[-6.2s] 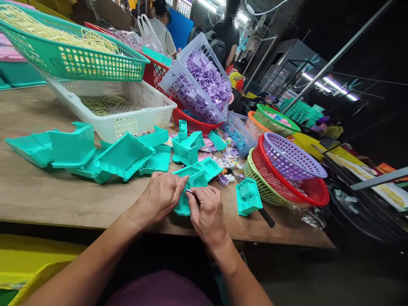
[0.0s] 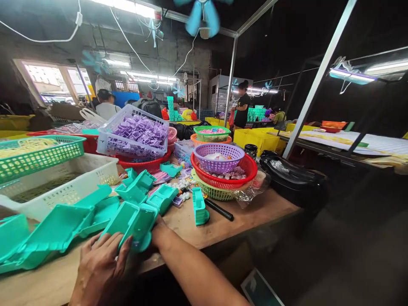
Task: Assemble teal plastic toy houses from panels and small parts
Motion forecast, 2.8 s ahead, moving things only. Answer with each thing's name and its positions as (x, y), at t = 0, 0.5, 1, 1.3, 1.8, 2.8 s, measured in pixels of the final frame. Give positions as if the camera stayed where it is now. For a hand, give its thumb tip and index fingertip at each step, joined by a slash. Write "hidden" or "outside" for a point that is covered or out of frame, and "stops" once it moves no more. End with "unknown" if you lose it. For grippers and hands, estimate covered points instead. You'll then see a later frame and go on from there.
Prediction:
teal toy house base with rounded tab: (132, 225) (127, 233) (121, 243) (108, 236) stops

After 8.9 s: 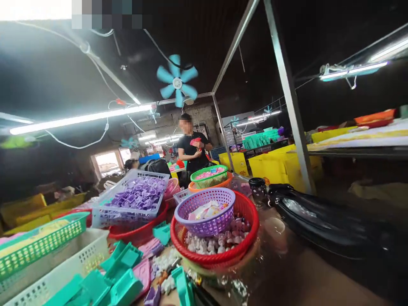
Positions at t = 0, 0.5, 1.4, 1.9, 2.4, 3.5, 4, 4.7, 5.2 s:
teal toy house base with rounded tab: (124, 290) (124, 290) (124, 290) (124, 290) (124, 290) outside outside outside outside
small teal recessed panel: hidden (120, 293) (120, 293) (120, 293) (120, 293) (120, 293) (120, 293) (120, 293) (121, 305)
small orange toy part: hidden hidden (164, 279) (164, 279) (164, 279) hidden outside outside outside
small clear bag of parts: hidden outside (164, 183) hidden hidden hidden hidden hidden hidden

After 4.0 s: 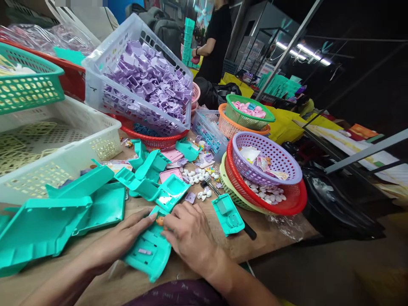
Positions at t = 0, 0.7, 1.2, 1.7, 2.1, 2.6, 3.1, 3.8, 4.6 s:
teal toy house base with rounded tab: (153, 249) (151, 253) (138, 254) (112, 265) (89, 274) (119, 264) (130, 265) (147, 251) (149, 251)
small teal recessed panel: (171, 193) (171, 193) (167, 200) (174, 189) stops
small purple strip: hidden (146, 252) (119, 265) (88, 278) (60, 290) (95, 280) (110, 278) (134, 265) (144, 256)
small orange toy part: (160, 220) (161, 220) (145, 234) (123, 241) (104, 248) (133, 248) (145, 253) (160, 240) (164, 235)
small clear plastic piece: hidden hidden hidden hidden (141, 221) (160, 225) (177, 230) (190, 217) (176, 220)
right hand: (161, 232)/(163, 227) (162, 229)/(161, 233) (164, 182)/(167, 171) (126, 203)/(120, 192) (144, 236)/(144, 216) (175, 241)/(165, 228) (175, 236)/(175, 225) (187, 211)/(186, 216) (172, 217)/(168, 223)

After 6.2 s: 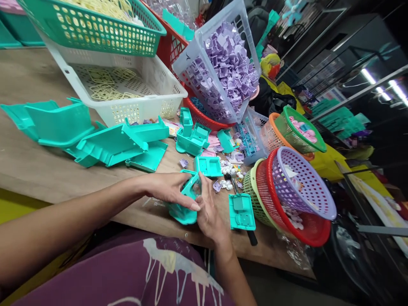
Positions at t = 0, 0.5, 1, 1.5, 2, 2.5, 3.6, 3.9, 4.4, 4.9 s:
teal toy house base with rounded tab: (187, 200) (193, 188) (193, 183) (195, 186) (199, 192) (199, 192) (199, 192) (199, 192) (193, 201) (194, 197)
teal stepped house section: (193, 140) (193, 140) (193, 140) (193, 140) (205, 132) (213, 166) (208, 162) stops
narrow teal house piece: (186, 119) (186, 119) (186, 119) (186, 119) (186, 119) (186, 119) (194, 124) (194, 127) (193, 134) (193, 134)
small lavender toy block: hidden hidden hidden hidden hidden hidden hidden (209, 125) (211, 226) (215, 222)
left hand: (200, 206)/(199, 192) (187, 208)/(185, 202) (185, 196)/(183, 203) (183, 203)/(184, 199) (200, 156)/(198, 158) (204, 169)/(211, 164) (187, 134)/(187, 130) (209, 133)/(212, 118) (176, 209)/(190, 204) (178, 206)/(175, 203)
right hand: (198, 193)/(198, 176) (193, 206)/(195, 194) (193, 203)/(196, 195) (192, 210)/(198, 196) (201, 147)/(201, 139) (215, 171)/(218, 163) (201, 131)/(198, 130) (206, 135)/(213, 119) (221, 229)/(216, 224) (212, 224)/(214, 214)

